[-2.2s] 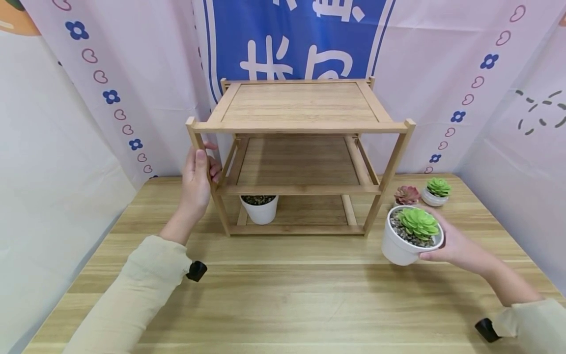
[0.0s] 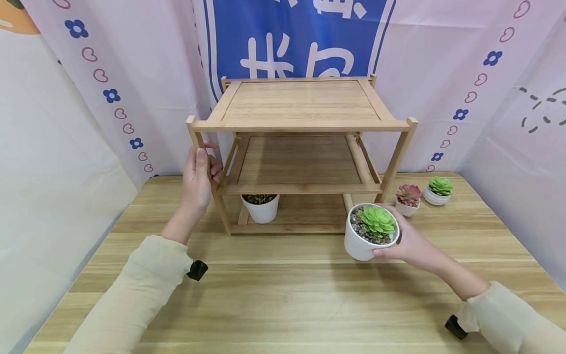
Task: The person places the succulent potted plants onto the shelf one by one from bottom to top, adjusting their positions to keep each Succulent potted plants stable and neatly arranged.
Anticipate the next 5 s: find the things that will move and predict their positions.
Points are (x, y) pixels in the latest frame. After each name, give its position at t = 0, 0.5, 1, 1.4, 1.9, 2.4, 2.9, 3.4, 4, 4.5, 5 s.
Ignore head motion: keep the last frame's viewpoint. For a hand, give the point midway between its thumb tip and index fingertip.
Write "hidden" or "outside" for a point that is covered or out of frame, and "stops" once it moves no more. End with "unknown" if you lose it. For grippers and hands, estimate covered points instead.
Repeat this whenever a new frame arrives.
green succulent in large round white pot: (371, 231) (365, 225) (357, 222) (345, 221) (337, 218) (334, 214) (328, 211) (324, 208) (316, 207) (308, 208) (304, 207)
right hand: (365, 227) (361, 223) (351, 220) (339, 219) (332, 215) (327, 210) (322, 206) (315, 204) (308, 201) (302, 197) (295, 197)

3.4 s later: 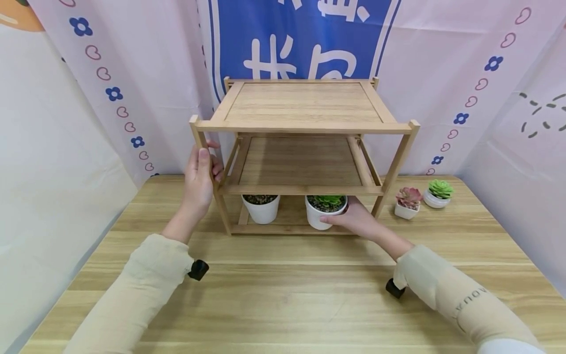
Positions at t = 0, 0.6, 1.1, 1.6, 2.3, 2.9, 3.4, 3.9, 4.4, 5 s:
green succulent in large round white pot: (325, 209) (317, 208) (309, 209) (305, 208) stops
right hand: (316, 205) (309, 203) (303, 198) (296, 198) (294, 200) (296, 201) (300, 206) (309, 204) (318, 210) (327, 228)

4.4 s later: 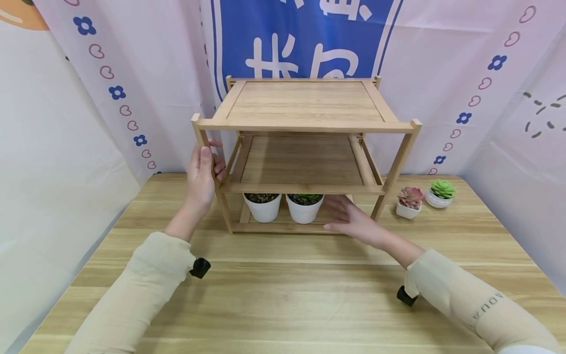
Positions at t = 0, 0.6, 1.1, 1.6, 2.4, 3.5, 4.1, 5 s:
right hand: (319, 209) (328, 227) (347, 232) (364, 234) (390, 224) (420, 209) (420, 207) (412, 201)

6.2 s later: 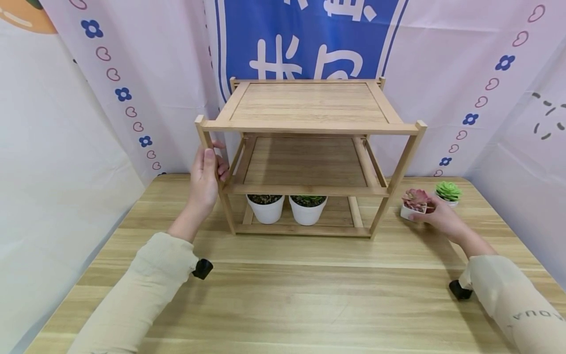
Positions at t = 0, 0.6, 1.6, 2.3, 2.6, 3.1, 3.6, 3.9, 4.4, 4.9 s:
right hand: (402, 206) (404, 206) (402, 205) (397, 206) (397, 206) (397, 208) (398, 211) (400, 210) (404, 209) (411, 212)

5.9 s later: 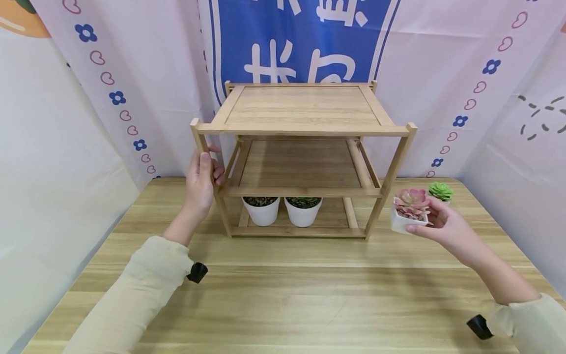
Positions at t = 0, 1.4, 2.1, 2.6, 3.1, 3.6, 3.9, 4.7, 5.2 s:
pink succulent in square white pot: (410, 211) (361, 212) (333, 204) (319, 202) (310, 196) (306, 187) (303, 177) (294, 161) (280, 158)
right hand: (399, 212) (352, 215) (326, 208) (312, 208) (304, 203) (301, 195) (297, 182) (288, 160) (274, 157)

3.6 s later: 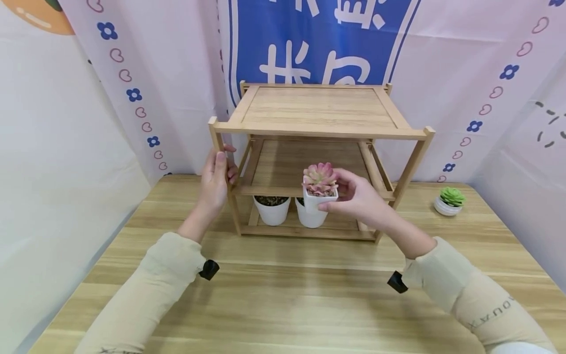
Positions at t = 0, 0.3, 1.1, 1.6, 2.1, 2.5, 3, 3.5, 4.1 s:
pink succulent in square white pot: (320, 188) (317, 177) (308, 162) (293, 159) (279, 159) (273, 158) (268, 161) stops
right hand: (313, 195) (309, 183) (301, 160) (287, 158) (273, 159) (267, 160) (262, 163) (263, 163) (271, 158)

